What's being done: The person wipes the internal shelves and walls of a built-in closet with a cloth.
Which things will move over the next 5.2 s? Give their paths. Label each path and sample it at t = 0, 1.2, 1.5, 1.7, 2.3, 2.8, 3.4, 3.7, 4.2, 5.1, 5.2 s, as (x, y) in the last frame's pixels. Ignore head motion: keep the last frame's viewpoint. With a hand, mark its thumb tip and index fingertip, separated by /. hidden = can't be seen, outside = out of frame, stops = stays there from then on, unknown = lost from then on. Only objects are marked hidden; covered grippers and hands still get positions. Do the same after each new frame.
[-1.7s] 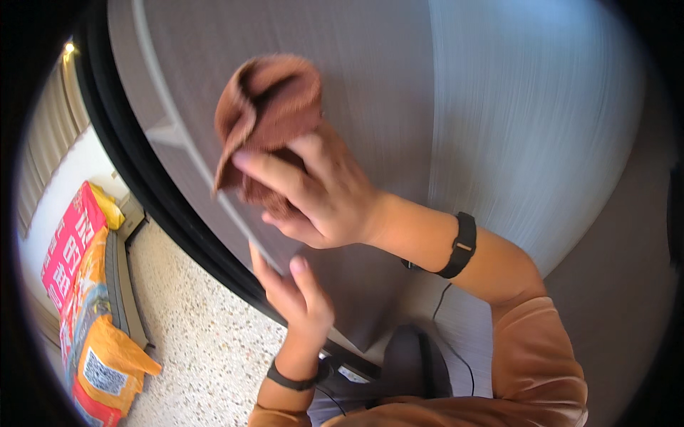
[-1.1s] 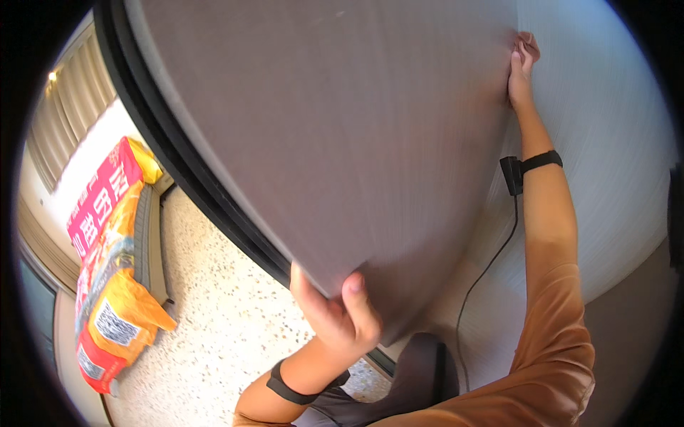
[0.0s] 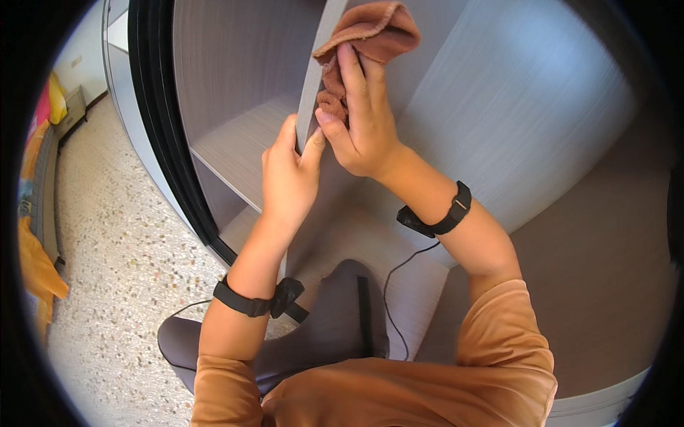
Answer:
brown cloth: (363, 45) (440, 76) (433, 44) outside (367, 64) (439, 55) (425, 70) (370, 11) (354, 46) (419, 100) (414, 109)
left hand: (324, 127)/(314, 121) (308, 201)/(293, 189) (318, 198)/(303, 183) (320, 195)/(310, 179) (318, 199)/(307, 183) (295, 215)/(264, 184) (300, 209)/(284, 190) (311, 205)/(305, 202) (310, 206)/(304, 205) (292, 239)/(282, 209) (297, 228)/(289, 209)
right hand: (323, 107)/(344, 42) (431, 68)/(439, 68) (429, 43)/(434, 37) outside (331, 116)/(316, 87) (423, 61)/(434, 50) (405, 77)/(419, 61) (355, 33)/outside (304, 118)/(313, 53) (417, 101)/(414, 96) (412, 107)/(411, 102)

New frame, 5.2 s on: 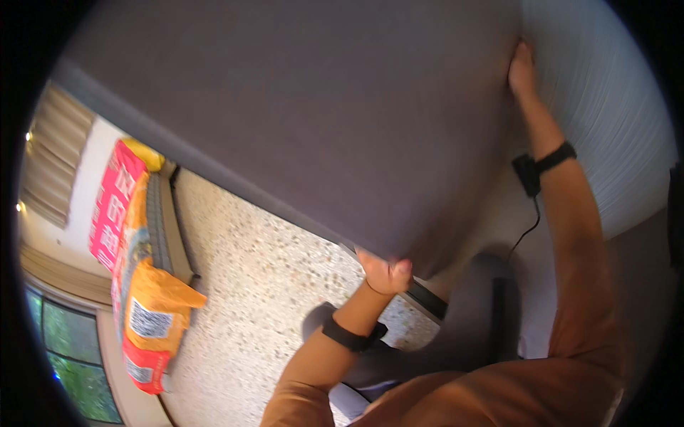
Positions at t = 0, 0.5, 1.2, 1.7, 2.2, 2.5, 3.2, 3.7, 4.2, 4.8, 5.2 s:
brown cloth: (523, 46) (364, 96) (384, 114) (468, 131) (490, 138) (466, 160) (395, 196) (505, 61) (520, 79) (420, 203) (422, 211)
left hand: (410, 262)/(401, 229) (422, 244)/(411, 243) (396, 262)/(400, 224) (381, 278)/(380, 221) (403, 251)/(409, 237) (417, 243)/(411, 235) (377, 229)/(386, 216) (391, 247)/(384, 222) (374, 245)/(373, 223) (400, 234)/(404, 216) (408, 244)/(405, 214)
right hand: (520, 44)/(515, 36) (363, 229)/(322, 125) (366, 235)/(323, 216) (500, 17)/outside (501, 100)/(491, 114) (477, 98)/(459, 114) (397, 244)/(369, 245) (487, 110)/(482, 70) (512, 75)/(515, 68) (401, 261)/(385, 247) (427, 235)/(411, 225)

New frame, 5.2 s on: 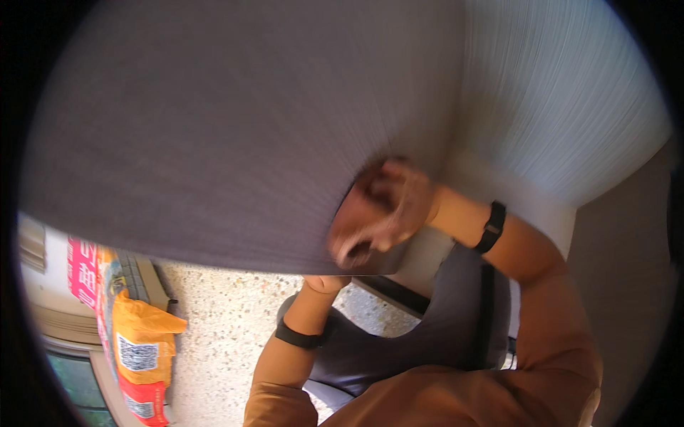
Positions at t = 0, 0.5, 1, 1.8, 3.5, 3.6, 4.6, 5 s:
brown cloth: (363, 211) (478, 46) (441, 107) (411, 186) (432, 152) (435, 145) (396, 249) (403, 251)
left hand: (359, 245)/(352, 214) (341, 265)/(335, 238) (290, 247)/(294, 216) (340, 254)/(324, 231) (338, 259)/(322, 239) (340, 259)/(323, 240) (336, 263)/(330, 224) (350, 253)/(326, 236)
right hand: (373, 236)/(352, 229) (472, 53)/(475, 34) (415, 150)/(430, 106) (382, 231)/(404, 179) (450, 108)/(443, 111) (455, 101)/(444, 106) (409, 218)/(395, 220) (419, 211)/(397, 212)

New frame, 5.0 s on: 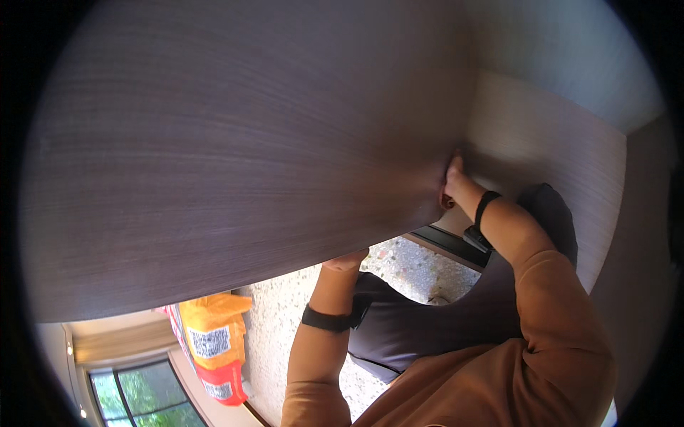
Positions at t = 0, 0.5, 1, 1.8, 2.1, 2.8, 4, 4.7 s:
brown cloth: (446, 195) (468, 136) (490, 112) (621, 153) (616, 143) (567, 134) (618, 209) (525, 151)
left hand: (367, 219)/(330, 210) (353, 213)/(339, 233) (311, 249)/(309, 211) (483, 202)/(489, 186) stops
right hand: (455, 150)/(433, 154) (471, 105)/(459, 107) (485, 88)/(477, 80) (604, 149)/(610, 135) (591, 122)/(606, 117) (551, 136)/(552, 119) (601, 206)/(610, 194) (510, 170)/(507, 149)

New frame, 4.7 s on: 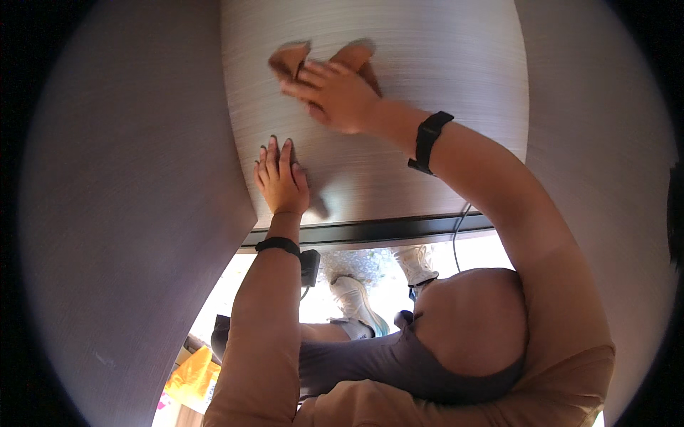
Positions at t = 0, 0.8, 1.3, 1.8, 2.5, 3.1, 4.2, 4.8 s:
brown cloth: (321, 66) (493, 106) (341, 55) (275, 139) (522, 110) (366, 95) (455, 117) (493, 152)
left hand: (295, 165)/(289, 141) (292, 163)/(286, 139) (309, 165)/(295, 139) (331, 202)/(312, 175) (323, 199)/(305, 172) (329, 204)/(312, 174) (290, 213)/(282, 200) (290, 212)/(278, 199)
right hand: (311, 106)/(290, 82) (475, 111)/(481, 87) (337, 94)/(326, 68) (287, 172)/(266, 158) (488, 125)/(502, 100) (355, 134)/(338, 107) (432, 147)/(422, 123) (468, 176)/(472, 145)

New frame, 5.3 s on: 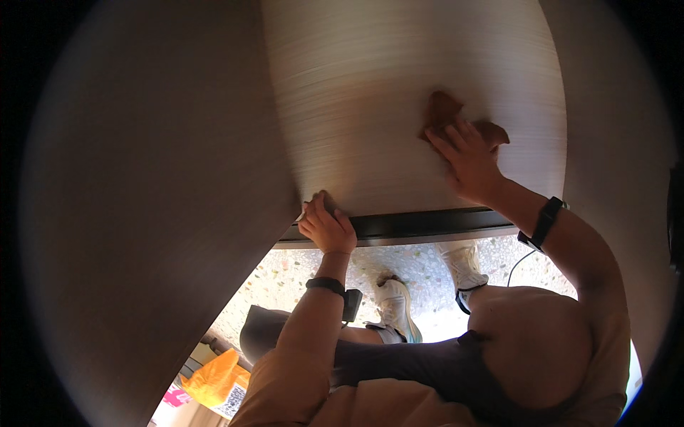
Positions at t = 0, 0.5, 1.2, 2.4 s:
brown cloth: (457, 123) (328, 148) (375, 184) (502, 185)
left hand: (336, 210)/(319, 192) (341, 211)/(325, 194) (342, 217)/(328, 197) (344, 212)/(333, 190)
right hand: (451, 165)/(431, 132) (346, 183)/(315, 177) (390, 216)/(357, 215) (496, 217)/(483, 198)

